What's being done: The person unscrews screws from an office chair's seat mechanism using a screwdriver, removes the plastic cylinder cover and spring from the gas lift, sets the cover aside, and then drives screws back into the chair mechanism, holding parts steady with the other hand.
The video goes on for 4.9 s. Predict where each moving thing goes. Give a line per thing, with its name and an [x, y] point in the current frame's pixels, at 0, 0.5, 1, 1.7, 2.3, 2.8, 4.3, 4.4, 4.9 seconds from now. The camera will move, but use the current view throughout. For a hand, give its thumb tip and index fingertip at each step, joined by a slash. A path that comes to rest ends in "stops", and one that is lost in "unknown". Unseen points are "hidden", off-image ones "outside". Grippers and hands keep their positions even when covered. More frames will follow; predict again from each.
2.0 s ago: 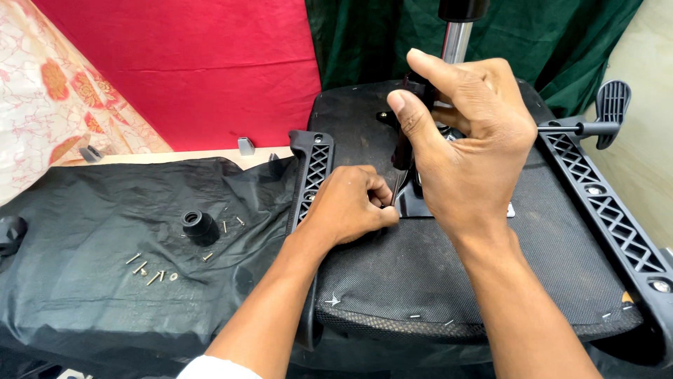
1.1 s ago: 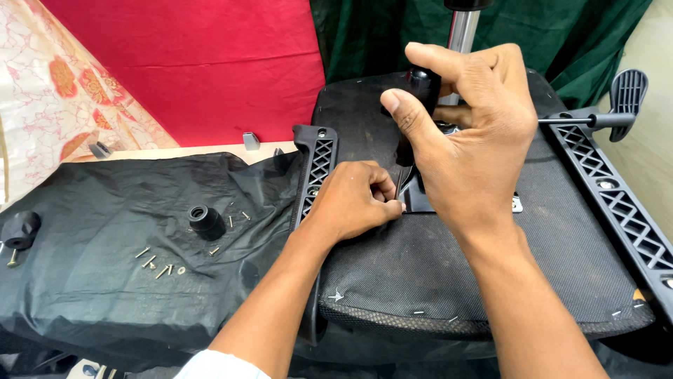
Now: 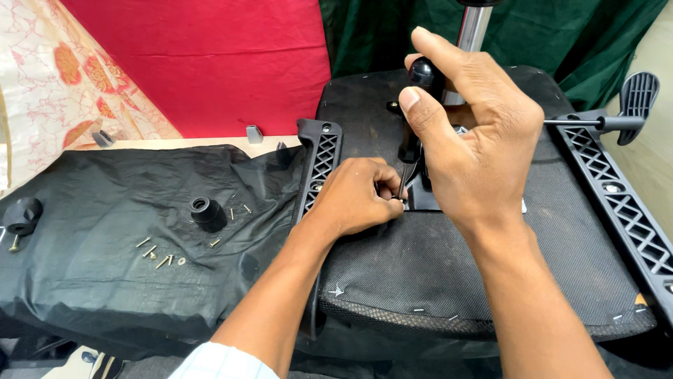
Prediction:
black-handled screwdriver: [412, 128] [412, 130] [410, 128] [408, 133] [423, 131] [425, 132] [377, 135] [380, 131] [379, 115]
small metal screw: [403, 202] [403, 202] [403, 202] [402, 203] [400, 200] [395, 205] [347, 205] [350, 204] [363, 185]
left hand: [398, 210]/[395, 197] [397, 210]/[393, 198] [395, 208]/[392, 198] [396, 208]/[400, 195] [392, 203]/[395, 193] [387, 190]/[391, 182] [380, 188]/[385, 184] stops
right hand: [403, 93]/[421, 37] [409, 91]/[420, 44] [409, 89]/[422, 46] [384, 98]/[408, 52] [427, 92]/[439, 48] [427, 93]/[446, 44] [374, 92]/[386, 60] [385, 89]/[387, 61] [380, 66]/[380, 32]

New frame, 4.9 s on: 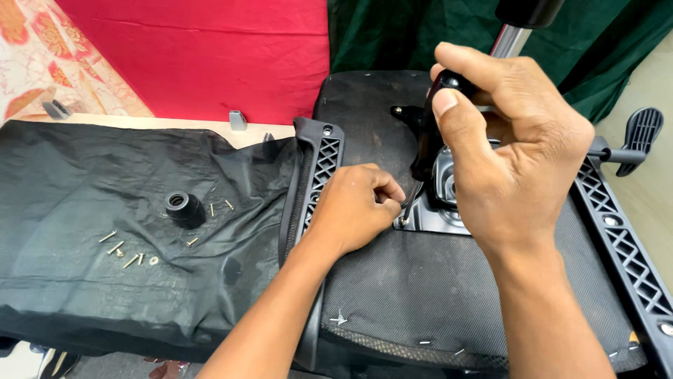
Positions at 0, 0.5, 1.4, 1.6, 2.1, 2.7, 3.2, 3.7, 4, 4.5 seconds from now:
black-handled screwdriver: [429, 145] [452, 150] [437, 152] [433, 150] [446, 155] [437, 150] [435, 152] [461, 148] [477, 152] [472, 157]
small metal screw: [404, 221] [425, 221] [397, 214] [400, 220] [415, 226] [410, 225] [411, 225] [426, 223] [429, 223] [431, 225]
left hand: [392, 206]/[395, 198] [389, 198]/[396, 189] [391, 203]/[395, 193] [392, 205]/[394, 195] [392, 196]/[394, 189] [394, 188]/[393, 185] [394, 191]/[393, 187] [395, 194]/[396, 187] stops
right hand: [440, 91]/[446, 53] [459, 108]/[473, 71] [423, 112]/[464, 67] [436, 114]/[461, 61] [450, 116]/[472, 66] [447, 116]/[461, 66] [434, 117]/[442, 72] [470, 113]/[486, 65] [494, 114]/[517, 66] [477, 121]/[507, 70]

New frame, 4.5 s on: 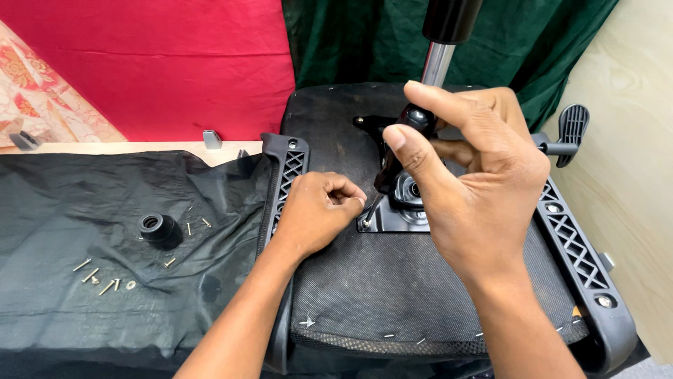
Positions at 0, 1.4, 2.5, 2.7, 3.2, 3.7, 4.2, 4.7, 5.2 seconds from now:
black-handled screwdriver: [394, 162] [387, 160] [392, 161] [379, 163] [374, 161] [384, 160] [377, 158] [381, 155] [375, 160]
small metal screw: [366, 224] [362, 223] [351, 228] [351, 227] [348, 227] [363, 224] stops
left hand: [359, 202]/[359, 196] [356, 202]/[357, 196] [353, 202]/[355, 196] [354, 203]/[356, 198] [352, 203]/[354, 199] [361, 233]/[367, 219] [362, 236]/[367, 223] [359, 239]/[370, 221] [364, 236]/[367, 222]
right hand: [394, 131]/[413, 87] [380, 119]/[394, 74] [402, 128]/[412, 80] [369, 138]/[390, 82] [367, 129]/[391, 78] [373, 132]/[400, 77] [374, 130]/[389, 78] [388, 132]/[399, 73] [383, 138]/[388, 78]

